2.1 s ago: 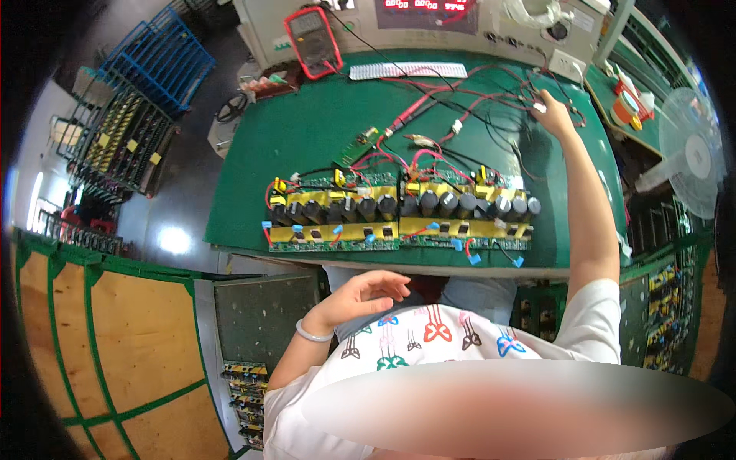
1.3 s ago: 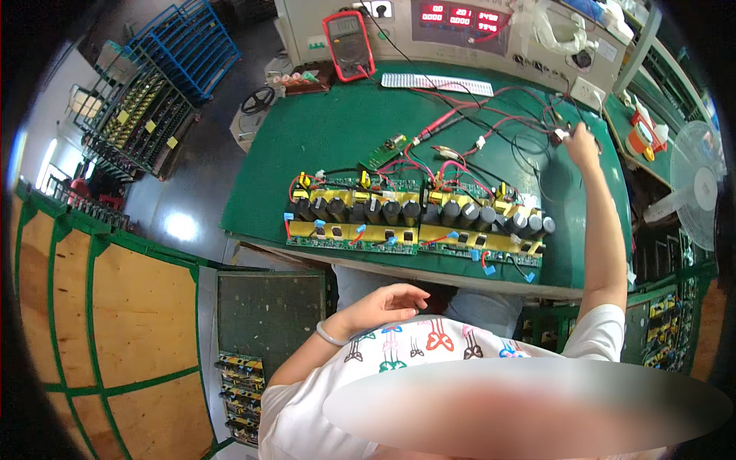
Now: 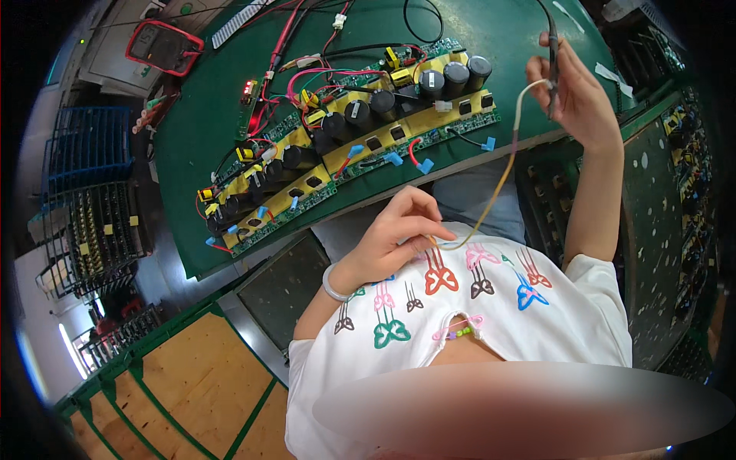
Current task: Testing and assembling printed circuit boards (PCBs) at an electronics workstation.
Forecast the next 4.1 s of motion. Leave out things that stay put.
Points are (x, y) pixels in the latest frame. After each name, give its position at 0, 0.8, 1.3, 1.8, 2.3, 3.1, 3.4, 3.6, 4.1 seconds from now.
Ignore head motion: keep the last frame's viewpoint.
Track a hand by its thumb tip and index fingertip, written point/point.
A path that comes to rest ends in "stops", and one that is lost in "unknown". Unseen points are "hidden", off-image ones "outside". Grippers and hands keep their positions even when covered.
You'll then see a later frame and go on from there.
black oscilloscope probe with yellow ground lead: (553, 71) (537, 116) (525, 126) (523, 127) (515, 137) (538, 131) (541, 126) stops
left hand: (435, 239)/(452, 230) (450, 177)/(456, 171) (450, 160)/(453, 149) (443, 162)/(453, 147) (446, 163)/(456, 148) (451, 163)/(457, 149) (447, 159)/(455, 148) (448, 157)/(456, 147) (458, 159)/(455, 153)
right hand: (564, 56)/(540, 44) (511, 119)/(534, 103) (496, 128)/(516, 120) (494, 129)/(515, 120) (487, 133)/(504, 127) (514, 121)/(528, 120) (519, 117)/(534, 112) stops

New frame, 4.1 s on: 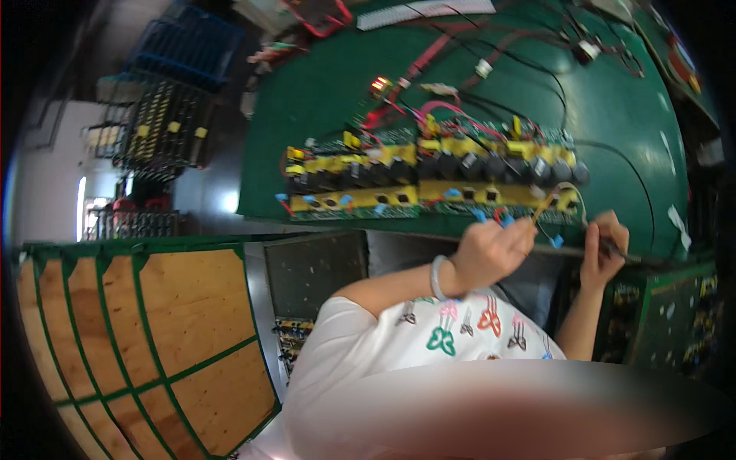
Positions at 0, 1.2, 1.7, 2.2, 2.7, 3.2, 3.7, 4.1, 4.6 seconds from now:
black oscilloscope probe with yellow ground lead: (605, 244) (603, 129) (603, 126) (605, 127) (587, 122) (580, 124) (584, 124) (612, 120) (603, 53)
left hand: (526, 239)/(527, 233) (519, 238)/(521, 233) (523, 240)/(518, 239) (521, 244)/(529, 232) (524, 239)/(519, 239) (521, 242)/(524, 236) (524, 241)/(528, 231) (526, 250)/(534, 244) (570, 293)/(599, 279)
right hand: (591, 225)/(600, 227) (589, 124)/(598, 123) (590, 125)/(596, 120) (590, 123)/(597, 123) (568, 119)/(580, 122) (565, 121)/(577, 122) (568, 121)/(579, 122) (606, 113)/(608, 108) (590, 55)/(600, 53)

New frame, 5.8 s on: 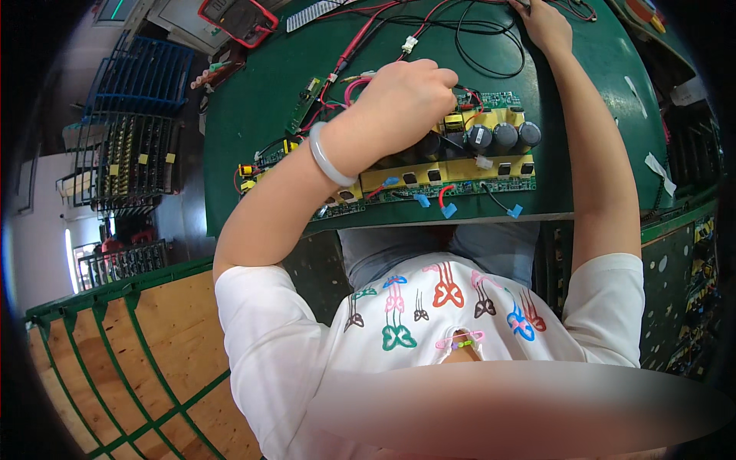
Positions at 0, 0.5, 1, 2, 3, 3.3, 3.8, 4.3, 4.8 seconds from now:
black oscilloscope probe with yellow ground lead: (524, 6) outside outside hidden (537, 34) stops
pink wire harness with plug: (359, 85) hidden hidden (315, 136) stops
black-sleeved cable with white connector: (371, 76) (371, 76) (371, 76) (371, 76) (322, 43) (325, 40) (323, 33) (349, 31) (356, 30)
red and black lead with white plug: (409, 45) (409, 45) (409, 45) (409, 45) (376, 67) (370, 65) (350, 60) (292, 99) (292, 99)
left hand: (425, 106)/(456, 92) (331, 133)/(331, 125) (350, 132)/(350, 127) (417, 110)/(425, 103) (347, 55)/(350, 50) (351, 57)/(349, 53) (345, 50)/(341, 48) (363, 49)/(361, 39) (363, 43)/(380, 39)
right hand: (515, 4)/(525, 0) (517, 0)/outside outside (490, 42)/(479, 27) (390, 71)/(382, 50) (374, 75)/(372, 57) (382, 45)/(390, 33) outside outside

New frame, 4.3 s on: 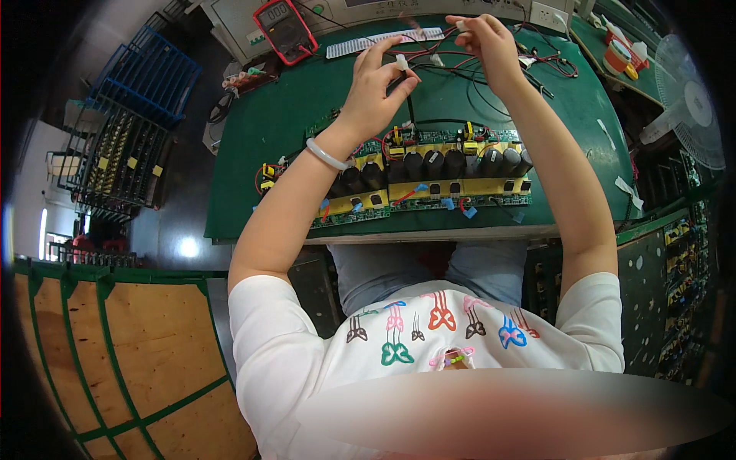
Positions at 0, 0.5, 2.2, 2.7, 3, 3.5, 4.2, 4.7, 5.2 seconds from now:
black oscilloscope probe with yellow ground lead: (537, 84) (537, 84) (537, 84) (537, 84) (535, 83) (533, 82) (531, 82) (599, 107) (583, 100)
black-sleeved cable with white connector: (401, 63) (410, 63) (432, 72) (430, 75) (420, 59) (361, 89) stops
thin test lead with translucent connector: (462, 26) (431, 43) (437, 62) (434, 69) (428, 52) hidden hidden hidden hidden
left hand: (410, 80)/(408, 72) (414, 74)/(424, 75) (429, 81)/(430, 100) (430, 77)/(428, 101) (417, 72)/(422, 76) (383, 112)/(370, 71) (370, 214)/(376, 197) (515, 243)/(523, 168) (468, 277)/(482, 267)
right hand: (464, 22)/(462, 30) (441, 46)/(438, 37) (447, 59)/(443, 42) (439, 67)/(435, 53) (472, 47)/(466, 34) (519, 61)/(520, 56) (531, 81)/(538, 69) (589, 104)/(589, 101) (574, 77)/(564, 84)

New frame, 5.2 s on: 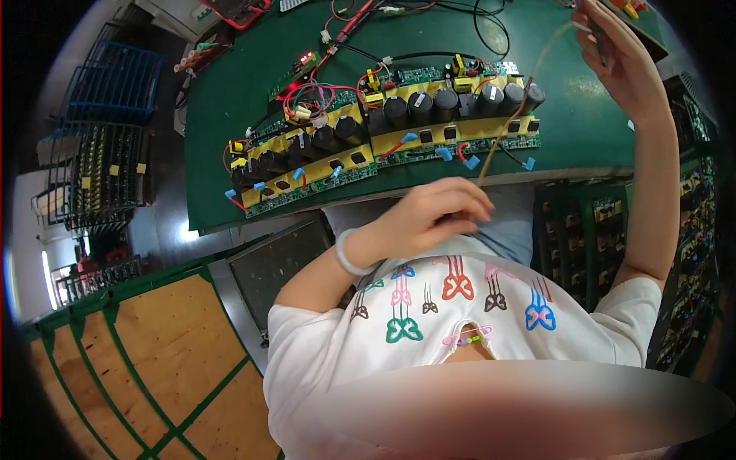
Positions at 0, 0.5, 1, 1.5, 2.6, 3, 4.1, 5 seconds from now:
black oscilloscope probe with yellow ground lead: (596, 32) (508, 111) (485, 151) (485, 160) (491, 150) (498, 156) (497, 155) (466, 60)
left hand: (476, 237)/(491, 226) (404, 187)/(399, 175) (406, 183)/(406, 168) (408, 180)/(405, 168) (412, 173)/(405, 167) (400, 175)/(400, 170) (409, 175)/(404, 168) (407, 175)/(402, 173)
right hand: (586, 5)/(574, 12) (483, 119)/(489, 105) (476, 147)/(477, 138) (467, 161)/(469, 148) (482, 151)/(482, 143) (487, 152)/(489, 144) (487, 150)/(482, 141) (464, 51)/(463, 52)

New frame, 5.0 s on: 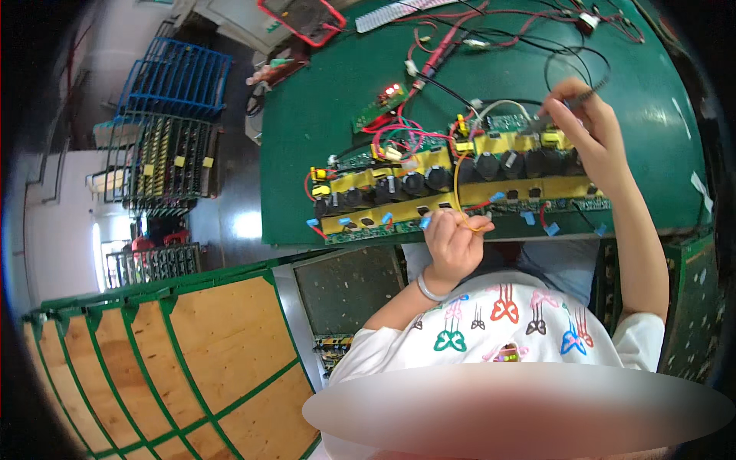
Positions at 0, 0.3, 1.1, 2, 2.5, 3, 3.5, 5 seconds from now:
black oscilloscope probe with yellow ground lead: (554, 114) (555, 93) (549, 88) (537, 97) (534, 100) (535, 102) (564, 87) (616, 48)
pink wire harness with plug: (398, 139) (398, 139) (398, 139) (398, 139) (398, 139) (398, 139) (398, 139) (384, 135)
left hand: (487, 222)/(483, 221) (486, 223)/(483, 223) (482, 224)/(481, 228) (482, 223)/(480, 226) (482, 223)/(480, 225) (489, 220)/(482, 221) (490, 222)/(482, 220) (449, 133)/(458, 119)
right hand: (555, 108)/(552, 107) (539, 93)/(543, 92) (537, 93)/(545, 96) (525, 103)/(529, 104) (522, 105)/(526, 109) (523, 106)/(527, 109) (548, 74)/(544, 71) (501, 77)/(496, 55)

